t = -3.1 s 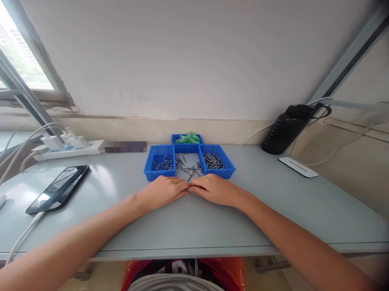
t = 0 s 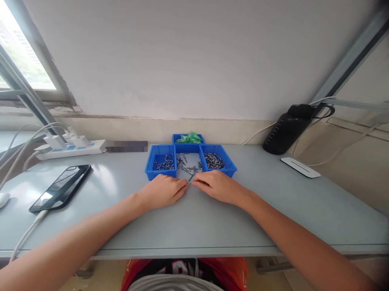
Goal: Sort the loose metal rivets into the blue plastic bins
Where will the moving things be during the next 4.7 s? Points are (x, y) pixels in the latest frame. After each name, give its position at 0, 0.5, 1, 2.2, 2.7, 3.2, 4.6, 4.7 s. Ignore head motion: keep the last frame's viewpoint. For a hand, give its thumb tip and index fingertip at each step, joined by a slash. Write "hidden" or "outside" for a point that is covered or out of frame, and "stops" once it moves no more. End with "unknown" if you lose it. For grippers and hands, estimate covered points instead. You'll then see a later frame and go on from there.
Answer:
left hand: (186, 187)/(179, 191) (188, 188)/(183, 190) (187, 188)/(178, 191) (182, 187)/(174, 189) (182, 187)/(181, 180) (183, 187)/(181, 184) (185, 186)/(183, 189) (186, 188)/(184, 190)
right hand: (194, 183)/(197, 189) (193, 188)/(198, 196) (196, 181)/(196, 188) (195, 192)/(194, 192) (208, 163)/(205, 152) (197, 183)/(187, 181) (194, 188)/(197, 194) (194, 189)/(197, 194)

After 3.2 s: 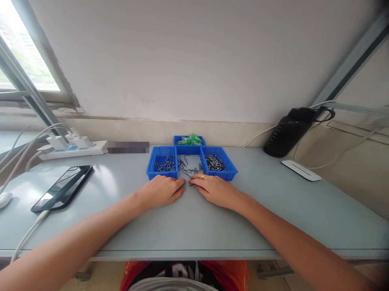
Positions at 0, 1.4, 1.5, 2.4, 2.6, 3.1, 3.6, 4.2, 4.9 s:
left hand: (183, 189)/(181, 186) (186, 188)/(183, 191) (187, 189)/(185, 192) (189, 192)/(189, 189) (188, 192)/(188, 190) (181, 196)/(184, 196) (182, 193)/(181, 194) stops
right hand: (198, 185)/(188, 183) (195, 190)/(197, 195) (195, 191)/(198, 196) (194, 189)/(195, 197) (192, 190)/(195, 197) (194, 192)/(194, 196) (194, 194)/(196, 196) (196, 191)/(198, 197) (196, 190)/(199, 196)

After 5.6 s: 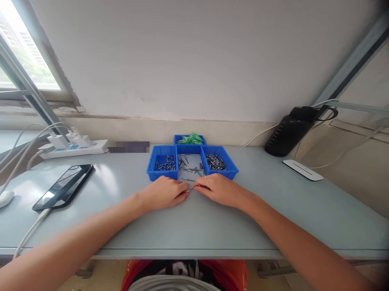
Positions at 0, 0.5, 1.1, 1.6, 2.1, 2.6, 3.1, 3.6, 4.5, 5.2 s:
left hand: (187, 193)/(180, 195) (193, 194)/(190, 191) (186, 193)/(187, 194) (190, 195)/(185, 196) (187, 193)/(183, 193) (187, 189)/(181, 191) (188, 190)/(184, 192) (192, 195)/(191, 192) (188, 190)/(185, 192) (188, 192)/(185, 192)
right hand: (196, 187)/(197, 193) (194, 193)/(197, 198) (196, 192)/(196, 194) (191, 194)/(197, 201) (199, 192)/(200, 193) (197, 188)/(199, 193) (197, 190)/(198, 195) (198, 192)/(200, 197) (199, 193)/(202, 194) (197, 188)/(191, 192)

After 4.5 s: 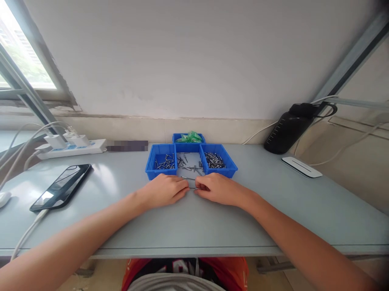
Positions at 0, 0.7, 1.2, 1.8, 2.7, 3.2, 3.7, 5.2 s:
left hand: (187, 189)/(184, 191) (187, 190)/(184, 191) (187, 187)/(184, 189) (186, 185)/(181, 187) (184, 188)/(178, 189) (181, 188)/(175, 192) (182, 189)/(174, 194) (186, 188)/(183, 189)
right hand: (198, 191)/(201, 193) (195, 187)/(190, 191) (195, 188)/(192, 191) (196, 184)/(187, 178) (212, 161)/(212, 157) (190, 172)/(185, 165) (190, 181)/(188, 184) (193, 186)/(196, 191)

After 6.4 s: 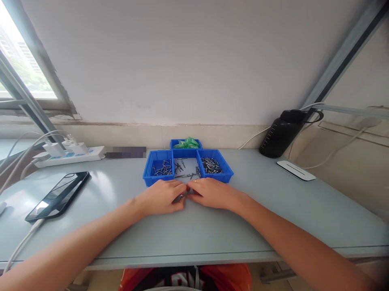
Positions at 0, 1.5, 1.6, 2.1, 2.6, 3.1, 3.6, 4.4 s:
left hand: (180, 198)/(180, 198) (184, 191)/(176, 195) (184, 191)/(176, 195) (183, 190)/(175, 195) (186, 194)/(182, 194) (186, 193)/(185, 192) (183, 193)/(178, 195) (185, 192)/(181, 193)

